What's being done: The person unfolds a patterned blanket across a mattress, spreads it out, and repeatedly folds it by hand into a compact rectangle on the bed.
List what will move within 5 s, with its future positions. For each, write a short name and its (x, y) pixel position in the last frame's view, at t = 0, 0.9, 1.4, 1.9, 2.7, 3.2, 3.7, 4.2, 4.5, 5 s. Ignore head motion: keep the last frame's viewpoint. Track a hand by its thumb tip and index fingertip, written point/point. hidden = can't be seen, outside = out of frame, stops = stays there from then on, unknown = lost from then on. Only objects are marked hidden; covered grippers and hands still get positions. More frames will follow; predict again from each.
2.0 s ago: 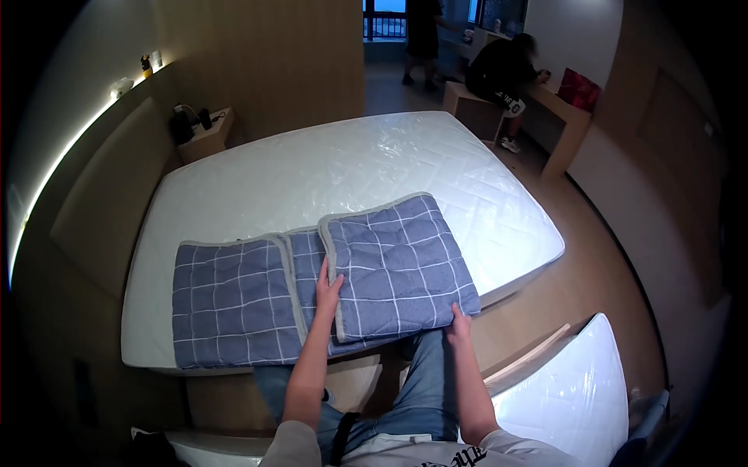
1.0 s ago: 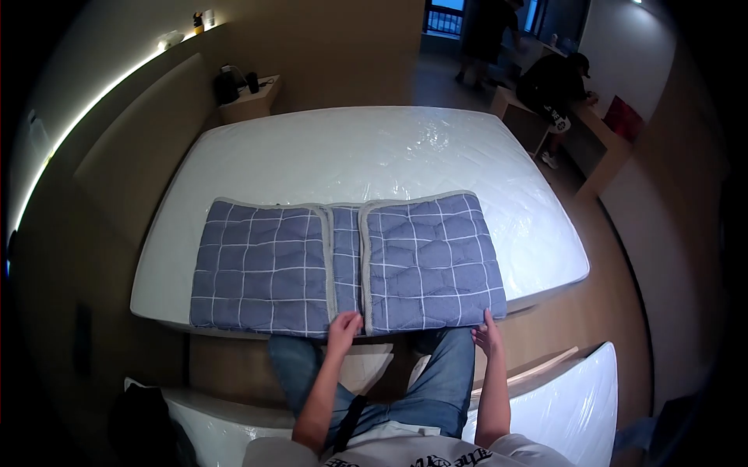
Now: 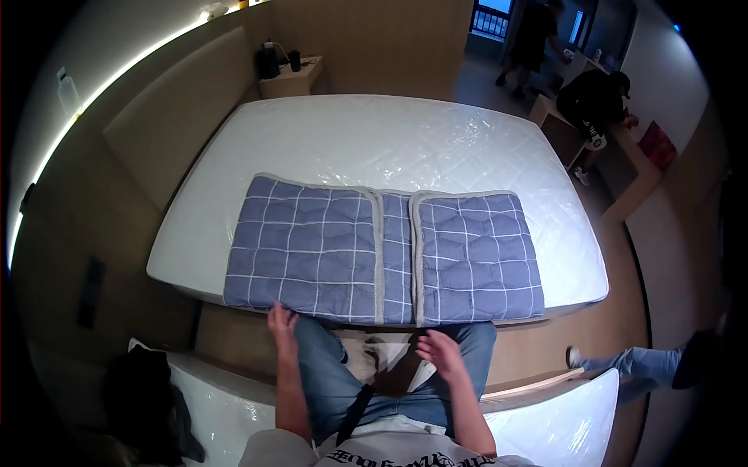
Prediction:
blue checkered quilted blanket: (392, 255) (392, 255) (397, 249) (397, 245) (404, 245) (406, 240) (402, 245) stops
left hand: (277, 305)/(280, 305) (225, 291)/(234, 286) (345, 234)/(343, 225) (408, 194)/(397, 186) (406, 182)/(399, 184) (412, 199)/(404, 194) (407, 302)/(389, 302) (399, 323)/(393, 302) (381, 327)/(384, 301) (390, 326)/(386, 295)
right hand: (439, 333)/(432, 331) (389, 323)/(385, 327) (399, 313)/(394, 321) (403, 308)/(386, 309) (416, 308)/(402, 310) (406, 314)/(394, 319) (418, 310)/(433, 284) (408, 310)/(421, 283) (399, 323)/(398, 288) (412, 307)/(408, 281)

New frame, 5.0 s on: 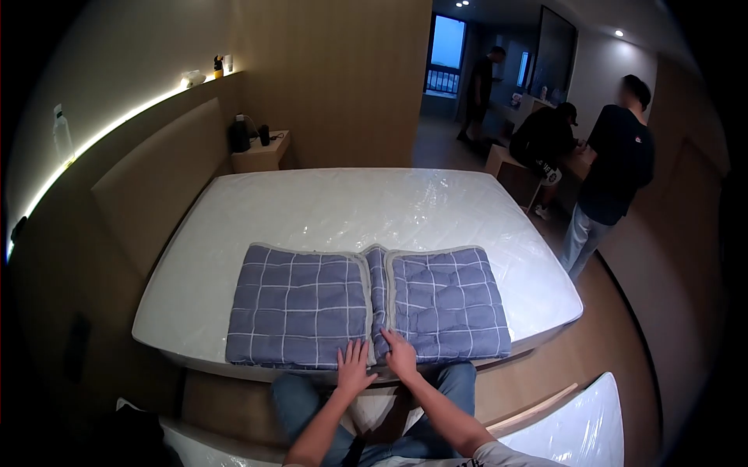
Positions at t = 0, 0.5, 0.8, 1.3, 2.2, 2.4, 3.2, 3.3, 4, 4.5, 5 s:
blue checkered quilted blanket: (375, 306) (375, 306) (376, 306) (378, 307) (374, 305) (363, 303) (301, 305) (297, 305) (300, 302) (316, 293) (325, 301)
left hand: (372, 371)/(366, 344) (380, 360)/(370, 340) (380, 360)/(375, 340) (383, 368)/(390, 345) (395, 370)/(399, 347) (388, 363)/(389, 349) (224, 372)/(238, 360) (212, 348)/(229, 341) (242, 308)/(220, 305) (248, 310)/(251, 314) (284, 312)/(267, 293)
right hand: (390, 353)/(383, 331) (388, 357)/(381, 334) (390, 359)/(385, 336) (438, 353)/(454, 342) (477, 330)/(486, 328) (444, 314)/(465, 304) (324, 354)/(329, 336) (371, 335)/(378, 321) (362, 343)/(373, 329) (383, 305)/(390, 290) (392, 316)/(401, 303)

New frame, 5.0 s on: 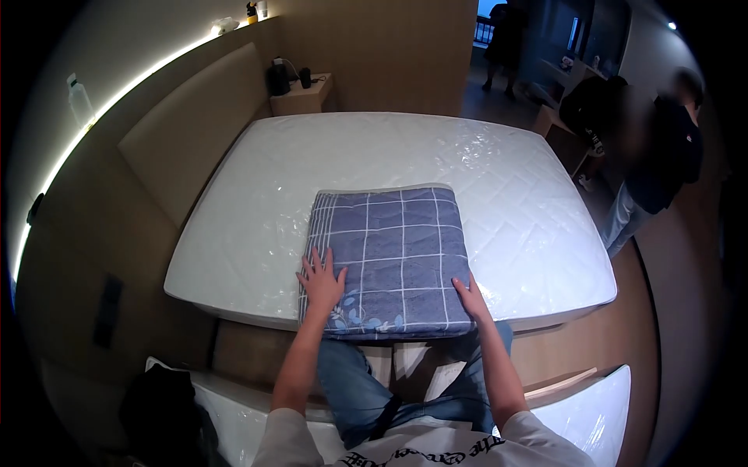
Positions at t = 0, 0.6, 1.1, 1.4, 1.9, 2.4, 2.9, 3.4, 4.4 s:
blue checkered quilted blanket: (387, 259) (386, 260) (384, 261) (387, 261) (391, 259) (390, 256) (387, 254) (390, 255) (459, 261)
left hand: (342, 271)/(324, 250) (346, 274)/(330, 253) (319, 315)/(300, 304) (314, 322)/(306, 319) (313, 322)/(303, 318) (324, 322)/(310, 318) (335, 330)/(332, 328) (343, 326)/(346, 320) (337, 322)/(342, 322)
right hand: (455, 280)/(463, 266) (444, 287)/(463, 268) (463, 308)/(466, 299) (460, 314)/(470, 301) (458, 325)/(478, 301) (461, 314)/(477, 299) (354, 337)/(349, 302) (352, 325)/(356, 295) (597, 282)/(584, 269)

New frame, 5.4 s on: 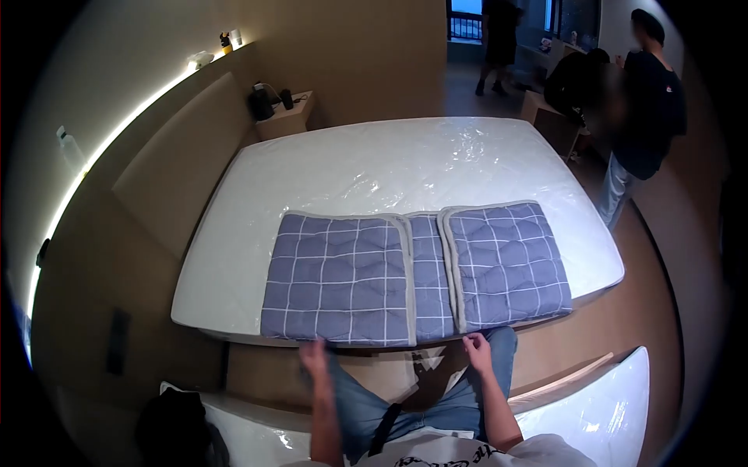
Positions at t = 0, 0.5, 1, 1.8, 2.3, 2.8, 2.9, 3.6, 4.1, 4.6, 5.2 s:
blue checkered quilted blanket: (421, 276) (399, 280) (342, 281) (384, 277) (401, 273) (435, 269) (437, 274) (457, 262) (440, 271) (399, 274) (390, 291)
left hand: (320, 340)/(316, 341) (343, 286)/(348, 283) (235, 304)/(219, 297) (250, 318)/(252, 319) (354, 323)/(338, 305) (389, 315)/(377, 295) (389, 315)/(377, 295) (416, 231)/(414, 208) (422, 266)/(422, 255) (298, 308)/(279, 308) (258, 293)/(255, 291)
right hand: (469, 336)/(469, 341) (445, 363)/(443, 363) (444, 362)/(441, 362) (490, 308)/(489, 310) (528, 286)/(523, 283) (565, 240)/(572, 231) (533, 266)/(546, 254) (527, 266)/(542, 254) (527, 266)/(542, 254) (597, 284)/(584, 271) (626, 332)/(631, 325)

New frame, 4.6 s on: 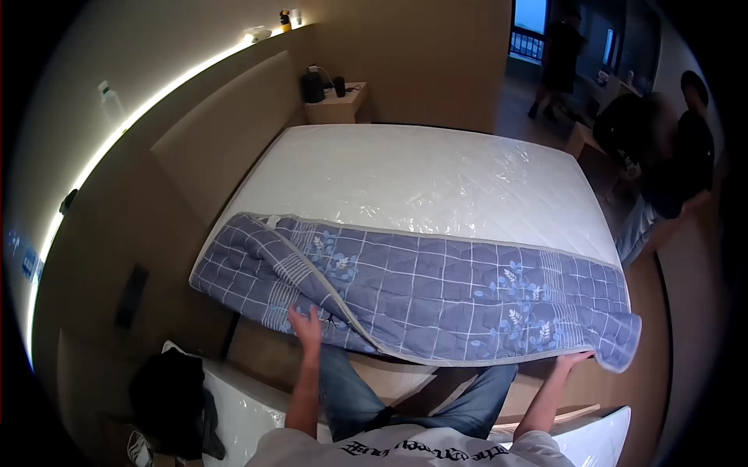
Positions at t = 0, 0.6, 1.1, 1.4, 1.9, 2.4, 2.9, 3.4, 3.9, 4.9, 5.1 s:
blue checkered quilted blanket: (415, 294) (400, 309) (406, 333) (417, 307) (437, 91) (417, 248) (423, 279) (402, 273) (401, 257) (397, 196) (397, 232)
left hand: (313, 308)/(295, 304) (276, 283)/(273, 280) (223, 388)/(227, 384) (213, 245)/(215, 245) (87, 155)/(99, 140) (227, 326)/(230, 318) (230, 303)/(235, 300) (224, 335)/(225, 333) (231, 262)/(229, 263) (210, 271)/(212, 266) (238, 294)/(240, 291)
right hand: (594, 347)/(586, 331) (607, 397)/(615, 392) (570, 447)/(570, 445) (618, 288)/(618, 287) unknown

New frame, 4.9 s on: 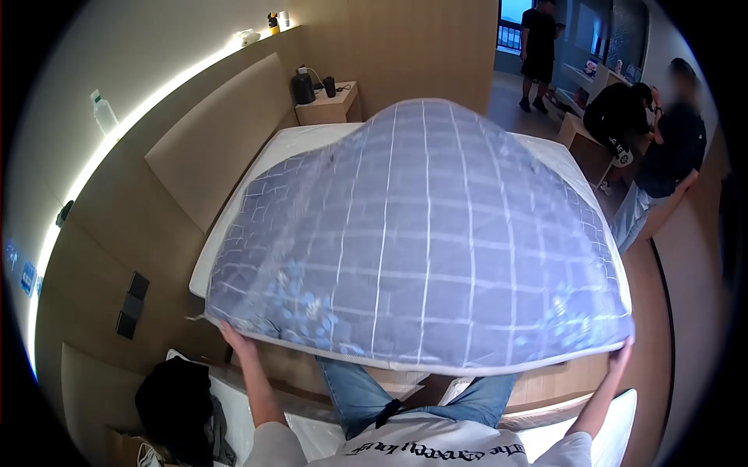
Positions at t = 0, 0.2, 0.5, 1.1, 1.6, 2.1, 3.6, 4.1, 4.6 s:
blue checkered quilted blanket: (415, 239) (411, 267) (436, 272) (431, 263) (429, 240) (431, 230) (422, 205) (429, 199) (452, 191)
left hand: (222, 320)/(222, 311) (252, 336)/(252, 330) (228, 300)/(236, 296) (223, 339)/(225, 339) (198, 228)/(205, 226) (166, 285)/(175, 282) (300, 167)/(300, 167) (310, 171)/(309, 171) (308, 181)/(312, 178)
right hand: (632, 335)/(626, 327) (591, 347)/(582, 343) (604, 319)/(599, 315) (602, 339)/(598, 338) (648, 250)/(640, 249) (650, 303)/(643, 303) (529, 161)/(529, 162) (529, 169)/(527, 162) (541, 172)/(540, 162)

